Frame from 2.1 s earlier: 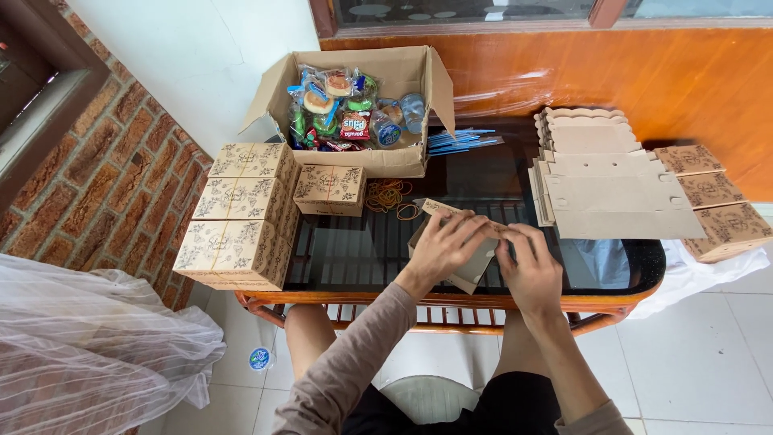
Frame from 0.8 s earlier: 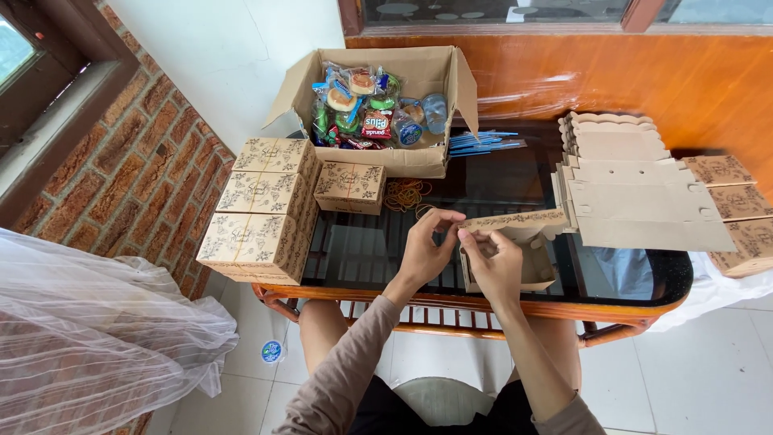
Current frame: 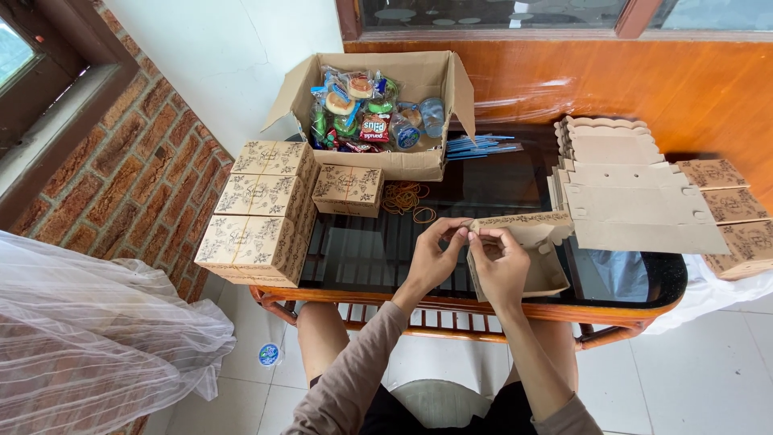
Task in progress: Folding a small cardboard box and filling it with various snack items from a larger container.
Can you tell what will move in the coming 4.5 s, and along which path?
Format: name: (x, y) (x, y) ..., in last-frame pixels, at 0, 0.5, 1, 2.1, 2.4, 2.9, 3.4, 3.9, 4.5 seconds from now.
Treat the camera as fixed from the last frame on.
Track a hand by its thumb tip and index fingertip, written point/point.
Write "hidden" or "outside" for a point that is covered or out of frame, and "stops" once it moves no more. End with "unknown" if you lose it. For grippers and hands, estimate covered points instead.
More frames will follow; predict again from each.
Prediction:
left hand: (465, 229)/(472, 222) (470, 231)/(472, 226) (474, 234)/(476, 224) (469, 225)/(480, 229) (479, 229)/(481, 229) (480, 231)/(480, 228) (483, 234)/(483, 230) stops
right hand: (471, 235)/(476, 232) (476, 235)/(482, 231) (482, 234)/(475, 229) (489, 231)/(488, 235) (489, 233)/(488, 235) (489, 234)/(487, 239) (493, 235)/(488, 242) stops

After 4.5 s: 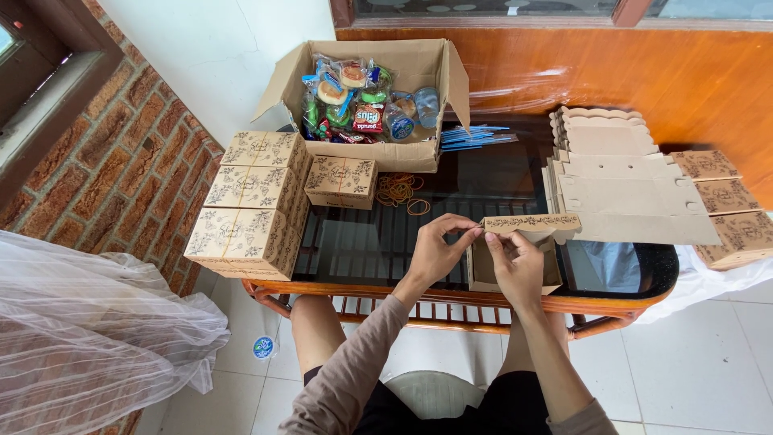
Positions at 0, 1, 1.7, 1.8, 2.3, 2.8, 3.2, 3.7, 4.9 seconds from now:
right hand: (489, 234)/(487, 239) (487, 239)/(482, 240) (488, 235)/(486, 237) (487, 234)/(486, 236) (489, 238)/(485, 237) (491, 233)/(489, 237) (491, 239)/(483, 238) (484, 247)/(482, 236) (562, 233)/(557, 239)

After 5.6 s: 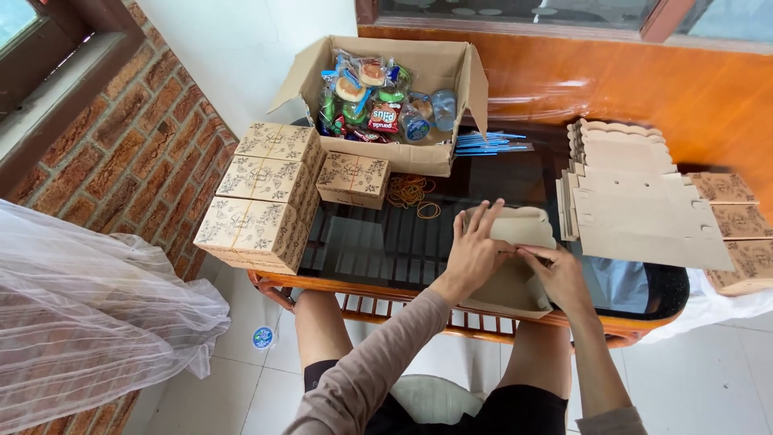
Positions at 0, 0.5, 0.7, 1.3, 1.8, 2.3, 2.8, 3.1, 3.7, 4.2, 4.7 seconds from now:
small patterned cardboard box: (512, 266) (495, 255) (486, 251) stops
clear water cup with blue lid: (414, 126) (414, 126) (414, 126) (418, 115) (415, 116) (419, 126) (420, 112) (427, 132) (519, 234) (514, 264) (512, 265)
left hand: (510, 256)/(514, 249) (469, 229)/(467, 226) (440, 163)/(440, 155) (415, 99)/(414, 112) (411, 95)/(409, 106) (414, 110)/(410, 117) (419, 84)/(409, 94) (408, 104)/(412, 108) (532, 221)/(515, 221) (519, 258)/(507, 270) (515, 268)/(500, 266)
right hand: (521, 252)/(518, 243) (520, 247)/(517, 238) (495, 194)/(496, 181) (420, 99)/(426, 105) (415, 104)/(422, 110) (414, 128)/(425, 126) (416, 114)/(424, 92) (416, 141)/(434, 107) (518, 213)/(509, 207) (528, 240)/(516, 240) (531, 250)/(521, 248)

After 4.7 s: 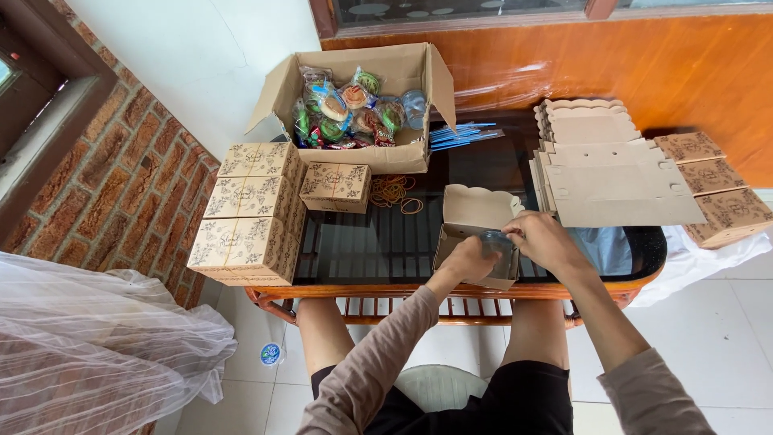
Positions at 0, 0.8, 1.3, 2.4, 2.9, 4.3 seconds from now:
vanilla pastry in blue and clear wrapper: (332, 106) (332, 106) (332, 106) (355, 121) (418, 181) (468, 255)
left hand: (501, 254)/(487, 254) (475, 232)/(479, 248) (368, 140)/(376, 139) (350, 100)/(339, 111) (409, 165)/(406, 164) (445, 252)/(454, 241)
right hand: (513, 234)/(504, 234) (492, 218)/(488, 215) (389, 147)/(384, 143) (362, 130)/(349, 107) (428, 180)/(433, 152) (474, 267)/(472, 241)

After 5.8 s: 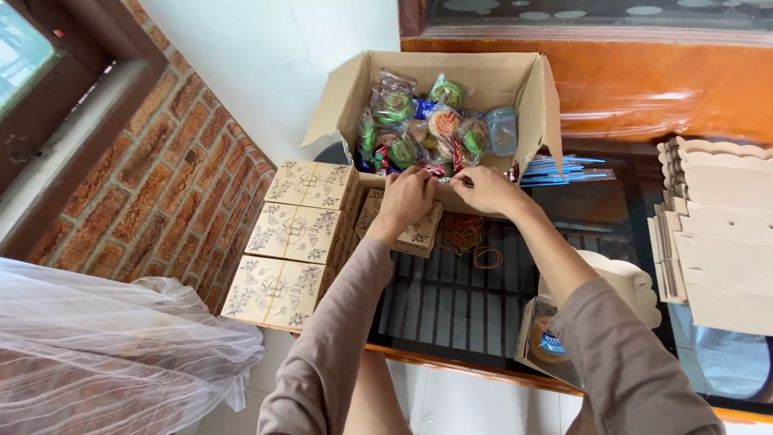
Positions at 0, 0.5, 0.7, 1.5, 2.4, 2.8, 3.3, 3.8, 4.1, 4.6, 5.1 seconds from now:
red Pilus snack packet: (442, 174) (456, 171) (477, 186) (569, 322) (555, 331) (551, 333) (558, 335) stops
blue straw: hidden hidden hidden hidden hidden hidden hidden hidden hidden (582, 214) (630, 227)
left hand: (436, 181)/(432, 180) (445, 185)/(446, 169) (481, 201)/(481, 174) (572, 337)/(595, 346) (546, 340)/(559, 330) (552, 340)/(559, 329) (559, 215)/(564, 209) (543, 204)/(545, 187) (543, 198)/(544, 194) (558, 210)/(563, 206) (600, 222)/(606, 223)
right hand: (451, 187)/(452, 185) (474, 180)/(471, 167) (502, 193)/(498, 178) (630, 368)/(609, 357) (561, 379)/(560, 364) (582, 379)/(569, 364) (615, 226)/(604, 219) (571, 212)/(563, 192) (573, 212)/(570, 201) (608, 220)/(595, 210) (670, 239)/(653, 232)

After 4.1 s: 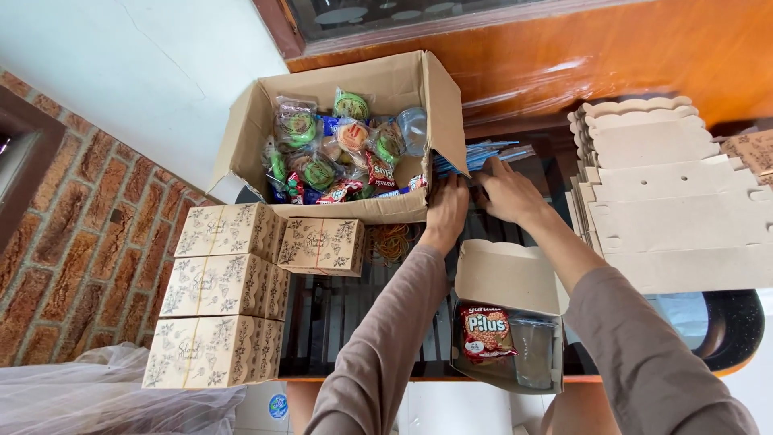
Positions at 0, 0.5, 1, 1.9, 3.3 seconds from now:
blue straw: hidden (489, 204) (509, 220) (501, 398) hidden
left hand: (457, 192)/(457, 188) (468, 204)/(473, 199) (483, 220)/(491, 218) (472, 389)/(484, 383) (443, 300)/(452, 286)
right hand: (484, 202)/(481, 191) (509, 207)/(499, 199) (544, 226)/(529, 222) (535, 408)/(525, 398) (561, 317)/(565, 310)

